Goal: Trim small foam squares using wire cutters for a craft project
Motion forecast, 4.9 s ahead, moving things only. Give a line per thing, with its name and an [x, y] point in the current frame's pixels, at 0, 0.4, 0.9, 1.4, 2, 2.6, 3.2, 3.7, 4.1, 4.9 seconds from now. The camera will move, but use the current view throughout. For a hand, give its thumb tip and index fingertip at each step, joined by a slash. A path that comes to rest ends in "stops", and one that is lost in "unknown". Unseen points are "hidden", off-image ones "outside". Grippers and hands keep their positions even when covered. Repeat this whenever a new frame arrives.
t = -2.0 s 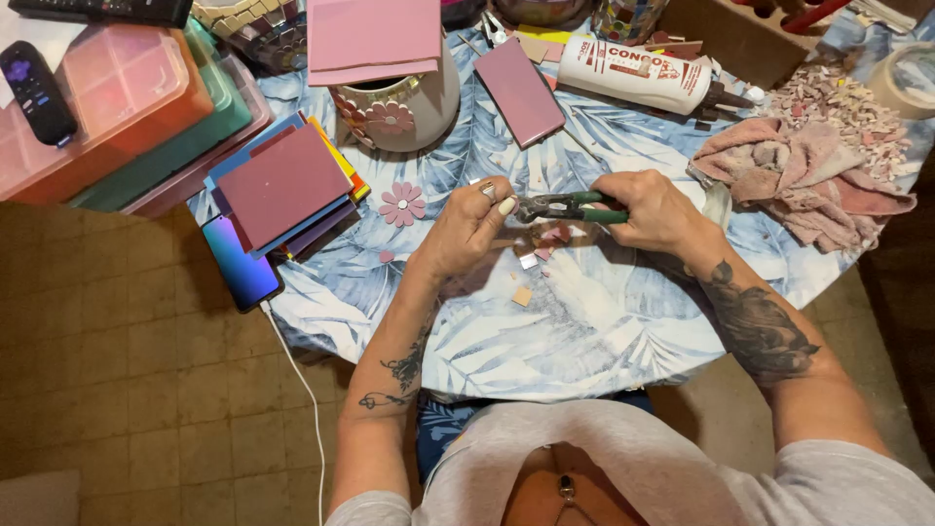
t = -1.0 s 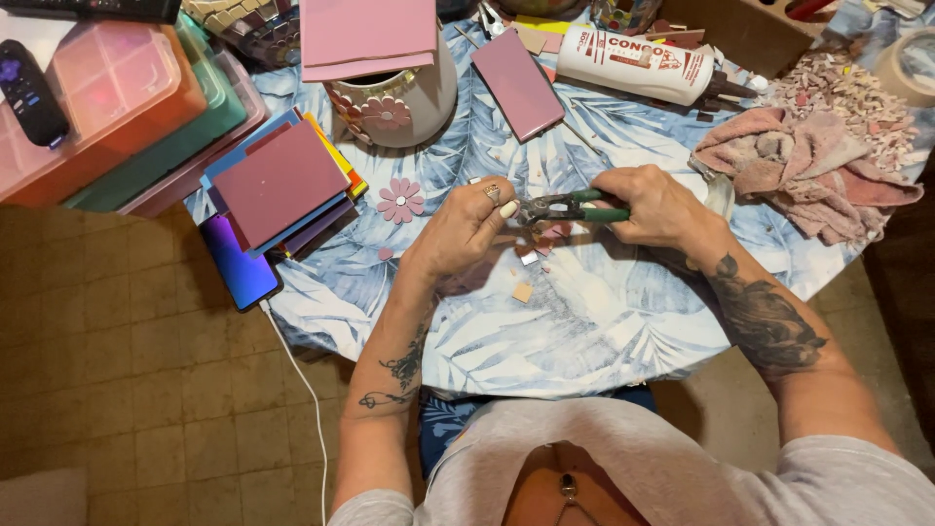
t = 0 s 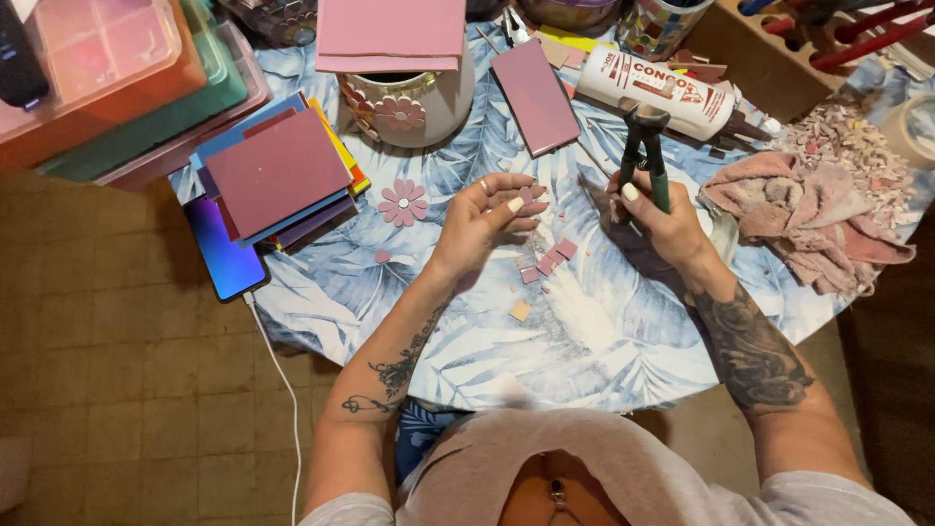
green-handled cutters: [644, 150] [638, 155] [633, 159] [633, 163] [631, 162] [642, 169] [649, 177] [639, 178] [647, 178] [625, 183]
small rounded pink piece: [527, 194] [526, 195] [530, 194] [464, 236] [394, 281] [392, 274] [386, 268] stops
left hand: [519, 199]/[531, 179] [518, 207]/[532, 178] [523, 211]/[532, 177] [522, 248]/[536, 241] [394, 289]/[367, 276] [369, 284]/[353, 270] [361, 265]/[344, 266] [353, 262]/[336, 269] [366, 271]/[336, 269] [481, 315]/[476, 303]
right hand: [625, 191]/[610, 189] [620, 194]/[607, 193] [617, 194]/[603, 195] [610, 205]/[600, 199] [603, 201]/[595, 194] [617, 213]/[610, 189] [619, 216]/[613, 193] [608, 216]/[604, 196] [616, 216]/[610, 194] [605, 215]/[599, 201]

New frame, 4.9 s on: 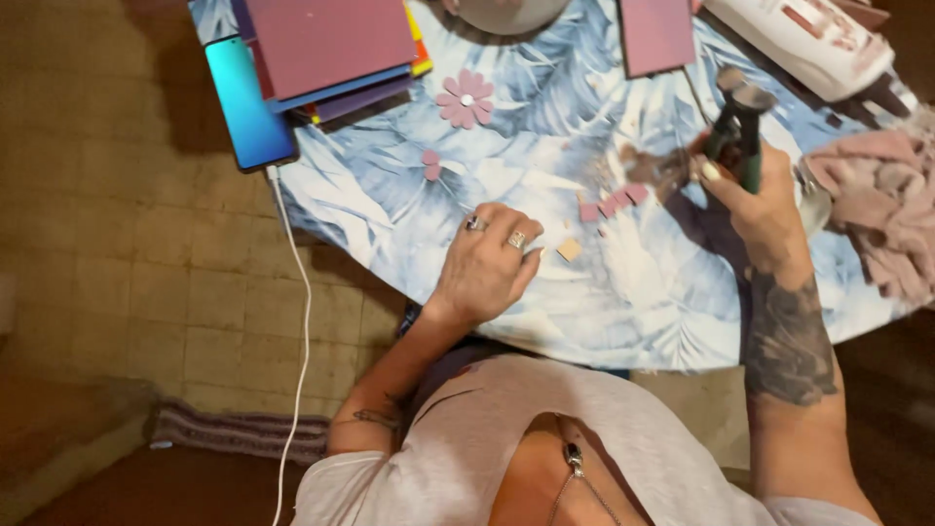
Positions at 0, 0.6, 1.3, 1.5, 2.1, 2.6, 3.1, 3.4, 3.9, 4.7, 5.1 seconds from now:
green-handled cutters: [738, 131] [736, 142] [703, 126] [696, 127] [692, 132] [680, 139] [671, 142] stops
small pink square with tan back: [568, 250] [593, 190] [631, 99] [626, 101] [626, 105] [623, 107] [629, 114] stops
left hand: [537, 247]/[536, 233] [572, 232]/[561, 237] [626, 104]/[637, 85] [623, 107]/[630, 93] [621, 99]/[633, 82] [622, 108]/[627, 89] [635, 111]/[635, 97] [638, 114]/[636, 101] [633, 113]/[636, 99] [630, 120]/[639, 105] [630, 120]/[638, 102]
right hand: [701, 165]/[696, 147] [710, 169]/[700, 163] [723, 173]/[730, 125] [716, 172]/[724, 128] [710, 172]/[721, 129] [703, 178]/[709, 130] [697, 181]/[700, 139] [691, 174]/[700, 147] [695, 169]/[710, 156] [693, 170]/[700, 148] [691, 166]/[701, 147]

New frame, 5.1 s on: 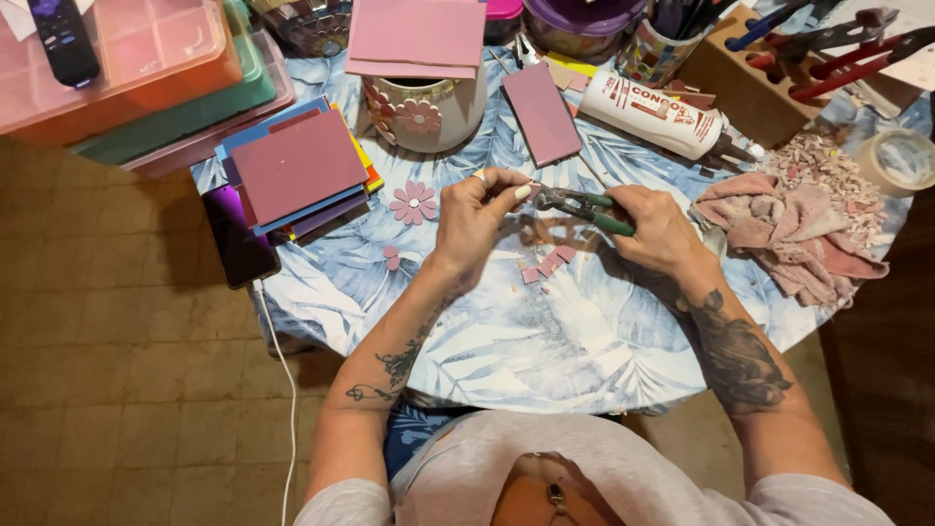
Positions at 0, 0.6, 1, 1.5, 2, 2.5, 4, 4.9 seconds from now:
small pink square with tan back: [532, 190] [536, 192] [537, 197] [533, 197] [533, 197] [534, 194] [529, 212] [537, 204]
left hand: [528, 192]/[530, 179] [529, 191]/[534, 180] [528, 194]/[533, 186] [527, 192]/[536, 181] [523, 193]/[535, 180] [523, 186]/[531, 186] [525, 203]/[520, 219] [528, 202]/[529, 219]

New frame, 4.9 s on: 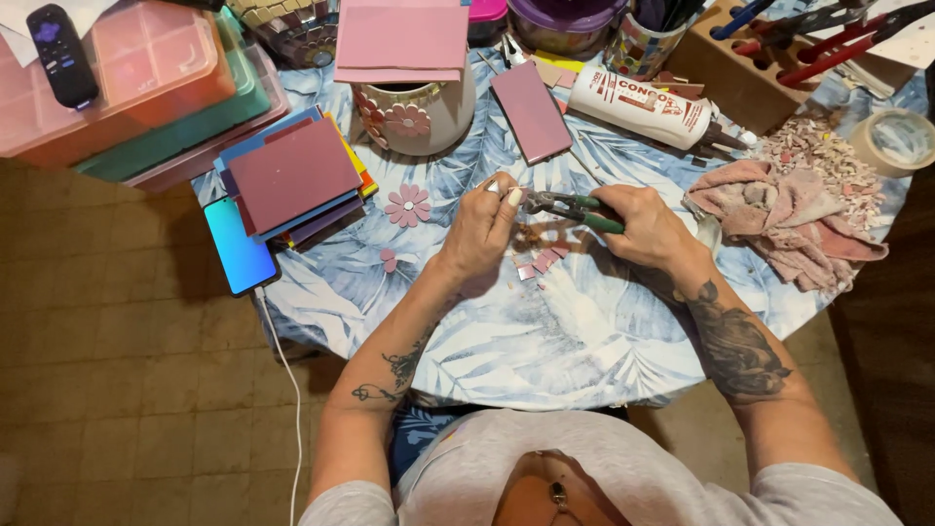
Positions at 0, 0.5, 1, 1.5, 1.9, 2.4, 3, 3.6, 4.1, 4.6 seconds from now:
small pink square with tan back: [523, 199] [521, 199] [520, 204] [519, 207] [515, 216] [521, 208] [523, 201] [520, 210] [522, 201] [519, 200]

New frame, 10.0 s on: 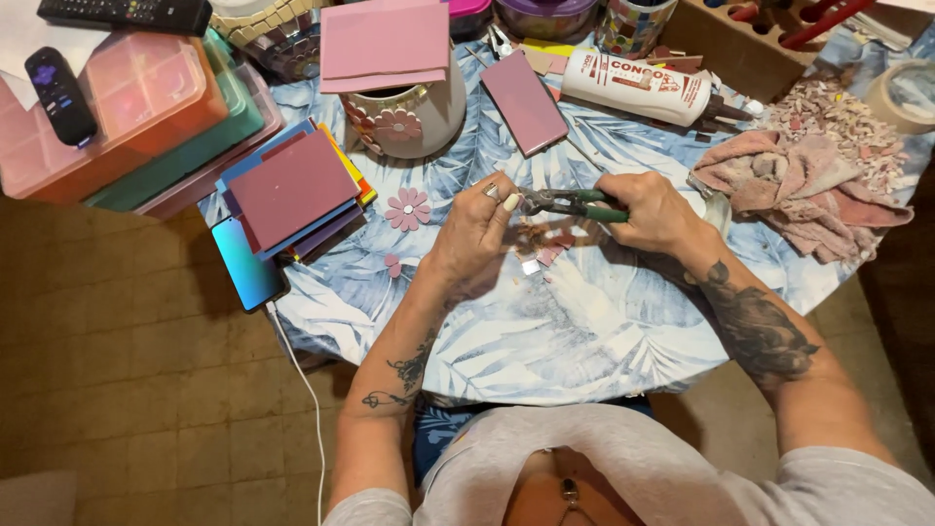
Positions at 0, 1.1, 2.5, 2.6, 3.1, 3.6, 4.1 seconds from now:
green-handled cutters: [568, 203] [603, 158] [595, 163] [595, 164] [595, 176] stops
small pink square with tan back: [519, 199] [512, 175] [396, 294] [395, 294] [390, 271] stops
left hand: [509, 195]/[512, 210] [507, 194]/[513, 160] [397, 315]/[379, 298] [392, 305]/[383, 295] [391, 271]/[382, 285] [388, 276]/[383, 275] [426, 308]/[406, 279]
right hand: [591, 209]/[604, 207] [612, 195]/[603, 168] [589, 186]/[593, 177] [590, 187]/[593, 177] [599, 198]/[594, 176] stops

